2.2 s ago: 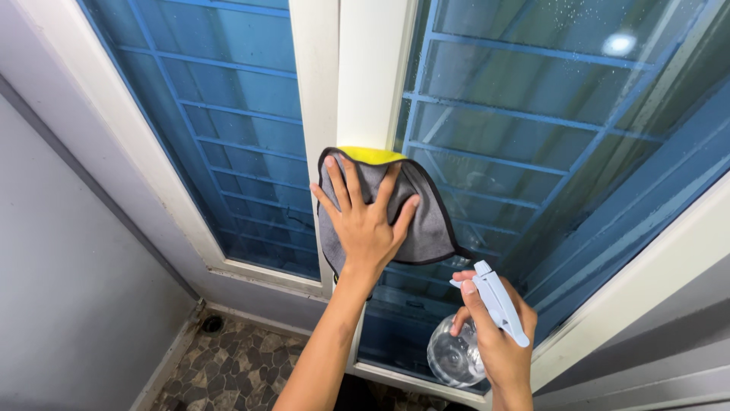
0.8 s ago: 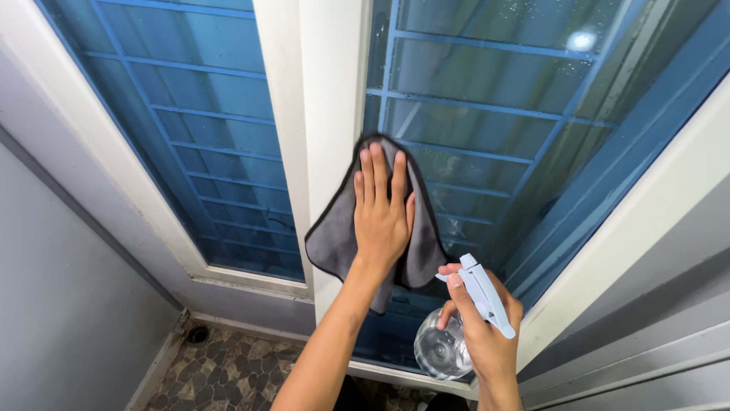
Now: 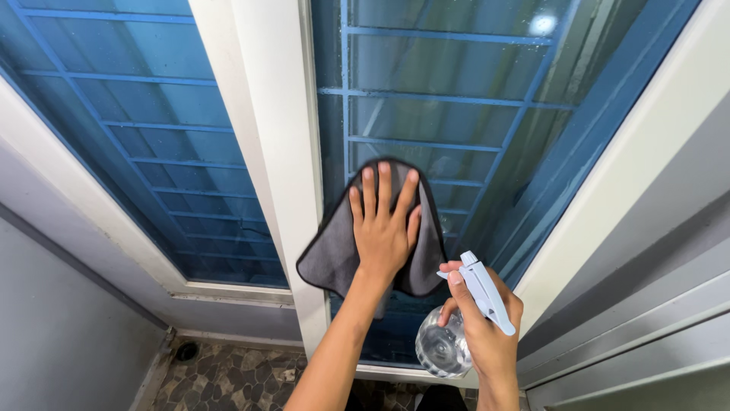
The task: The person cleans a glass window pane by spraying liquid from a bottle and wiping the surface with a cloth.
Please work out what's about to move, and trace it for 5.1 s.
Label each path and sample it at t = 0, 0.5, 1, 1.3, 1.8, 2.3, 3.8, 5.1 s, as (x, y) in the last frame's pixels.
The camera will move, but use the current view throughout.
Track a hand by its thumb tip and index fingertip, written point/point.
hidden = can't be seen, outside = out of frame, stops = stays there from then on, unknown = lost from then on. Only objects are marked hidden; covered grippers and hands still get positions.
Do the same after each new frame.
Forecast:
gray and yellow cloth: (376, 234) (400, 219) (412, 245) (431, 229) (471, 223) (498, 236) (534, 239) (516, 237)
clear spray bottle with pale blue trigger: (461, 316) (474, 319) (496, 323) (509, 320) (534, 326) (551, 332) (576, 347) (568, 344)
left hand: (416, 206)/(411, 173) (454, 197)/(459, 162) (469, 229)/(479, 196) (489, 215)/(506, 182) (536, 224)/(555, 178) (575, 259)/(602, 205) (601, 243)/(652, 218) (561, 245)/(624, 204)
right hand: (455, 274)/(448, 269) (470, 277)/(463, 273) (494, 280)/(488, 274) (511, 278)/(503, 273) (537, 284)/(530, 277) (557, 286)/(551, 279) (587, 302)/(577, 295) (574, 300)/(568, 294)

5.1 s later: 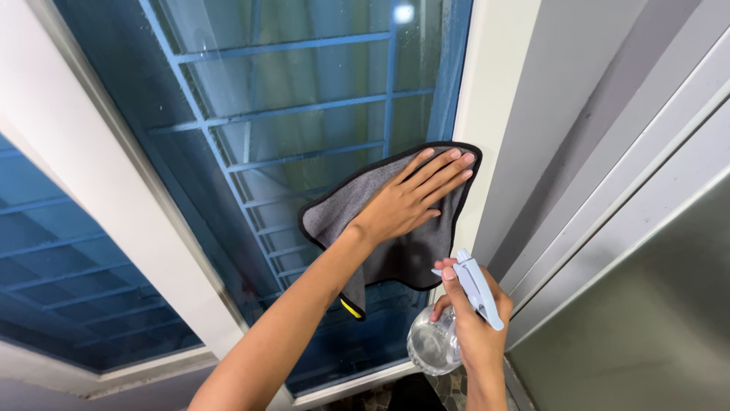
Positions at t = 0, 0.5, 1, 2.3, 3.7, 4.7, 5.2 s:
gray and yellow cloth: (394, 223) (423, 210) (391, 225) (358, 217) (387, 218) (294, 264) (325, 243)
clear spray bottle with pale blue trigger: (453, 314) (462, 315) (471, 314) (440, 318) (434, 318) (385, 319) (368, 332)
left hand: (437, 217)/(470, 168) (476, 205)/(510, 156) (441, 218)/(460, 169) (406, 205)/(407, 149) (428, 211)/(440, 154) (324, 255)/(307, 206) (363, 226)/(361, 177)
right hand: (448, 271)/(445, 265) (462, 273)/(460, 265) (472, 270)/(469, 265) (438, 275)/(435, 269) (432, 276)/(431, 266) (376, 277)/(374, 267) (359, 292)/(362, 277)

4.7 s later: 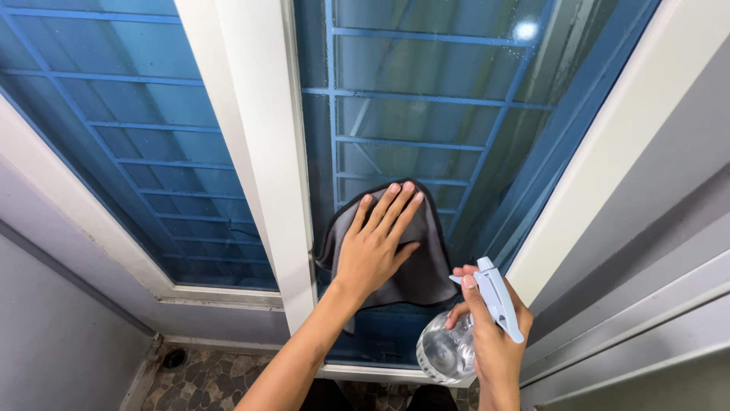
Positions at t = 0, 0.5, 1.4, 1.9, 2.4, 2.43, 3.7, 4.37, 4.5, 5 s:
gray and yellow cloth: (388, 245) (420, 234) (346, 242) (347, 242) (341, 244) (342, 248) (343, 213) (343, 222) (341, 247) (341, 246)
clear spray bottle with pale blue trigger: (467, 322) (446, 329) (398, 321) (402, 317) (417, 321) (416, 321) (415, 310) (432, 315) stops
left hand: (415, 246)/(418, 194) (461, 229)/(477, 180) (370, 215)/(334, 174) (380, 213)/(343, 166) (368, 210)/(318, 169) (368, 214)/(317, 174) (380, 191)/(337, 133) (375, 195)/(328, 144) (372, 218)/(326, 170) (366, 217)/(321, 170)
right hand: (469, 279)/(465, 270) (448, 288)/(450, 276) (392, 278)/(390, 268) (399, 272)/(398, 261) (411, 277)/(411, 269) (411, 277)/(411, 268) (400, 261)/(400, 253) (423, 267)/(423, 258) (424, 267)/(424, 259) (430, 272)/(430, 262)

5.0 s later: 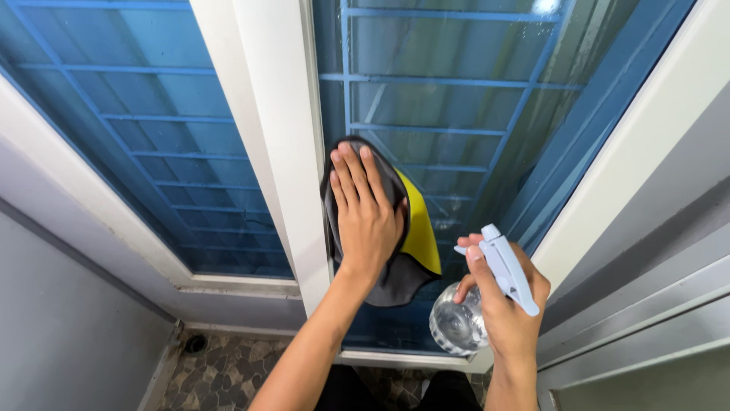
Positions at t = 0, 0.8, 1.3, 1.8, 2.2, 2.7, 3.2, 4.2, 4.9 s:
gray and yellow cloth: (379, 225) (389, 228) (381, 248) (373, 239) (377, 210) (371, 184) (370, 206) (326, 191) (319, 188)
clear spray bottle with pale blue trigger: (479, 293) (477, 293) (476, 298) (471, 303) (466, 295) (460, 297) (449, 276) (415, 268) (403, 282)
left hand: (402, 197)/(360, 146) (410, 202)/(367, 154) (413, 233)/(388, 183) (405, 214)/(376, 166) (405, 196)/(383, 141) (409, 171)/(395, 105) (400, 190)/(379, 131) (361, 172)/(320, 107) (352, 157)/(295, 99)
right hand: (475, 251)/(473, 241) (473, 251)/(470, 243) (477, 257)/(474, 247) (469, 261)/(466, 252) (464, 254)/(462, 246) (455, 255)/(452, 249) (435, 237)/(435, 230) (393, 232)/(391, 222) (383, 242)/(381, 234)

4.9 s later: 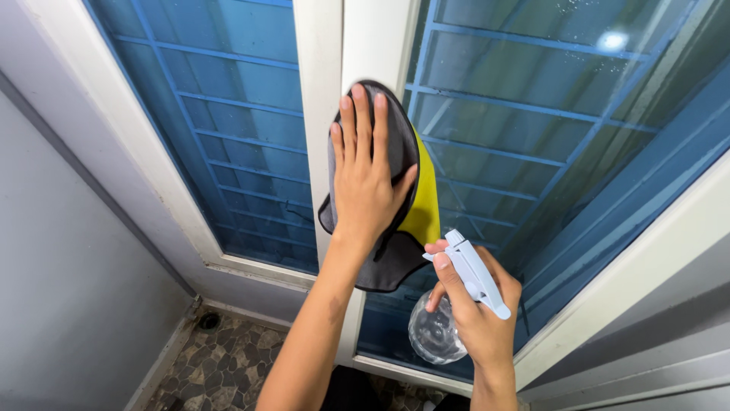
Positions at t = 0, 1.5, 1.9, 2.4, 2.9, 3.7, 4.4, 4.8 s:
gray and yellow cloth: (380, 191) (376, 191) (373, 186) (381, 147) (361, 216) (371, 173) (376, 186) (369, 173)
clear spray bottle with pale blue trigger: (454, 299) (457, 304) (455, 303) (449, 296) (439, 304) (458, 294) (448, 296) (451, 302)
left hand: (415, 165)/(376, 100) (411, 171)/(390, 97) (409, 169)/(393, 96) (423, 133)/(406, 41) (397, 199)/(378, 134) (407, 159)/(376, 83) (421, 157)/(383, 103) (405, 145)/(386, 93)

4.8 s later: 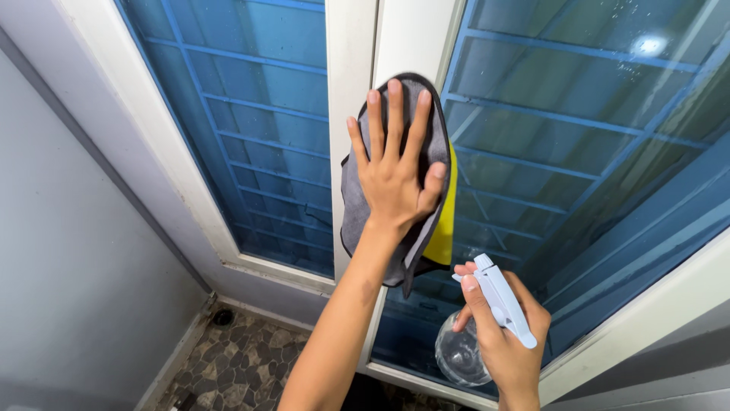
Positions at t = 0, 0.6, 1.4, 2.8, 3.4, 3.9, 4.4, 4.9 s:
gray and yellow cloth: (399, 183) (402, 156) (399, 220) (410, 182) (407, 205) (409, 232) (416, 198) (412, 190)
clear spray bottle with pale blue trigger: (480, 322) (480, 320) (491, 318) (497, 328) (497, 335) (499, 336) (494, 338) (491, 335)
left hand: (438, 155)/(423, 102) (441, 118)/(453, 72) (451, 188)/(434, 147) (457, 147)/(444, 94) (452, 169)/(436, 123) (455, 200)/(433, 156) (462, 162)/(440, 109) (457, 158)/(437, 105)
right hand: (470, 277)/(467, 271) (472, 278)/(470, 270) (482, 272)/(480, 263) (490, 282)/(486, 274) (492, 287)/(488, 280) (494, 289)/(490, 284) (486, 291)/(481, 284) (485, 289)/(480, 282)

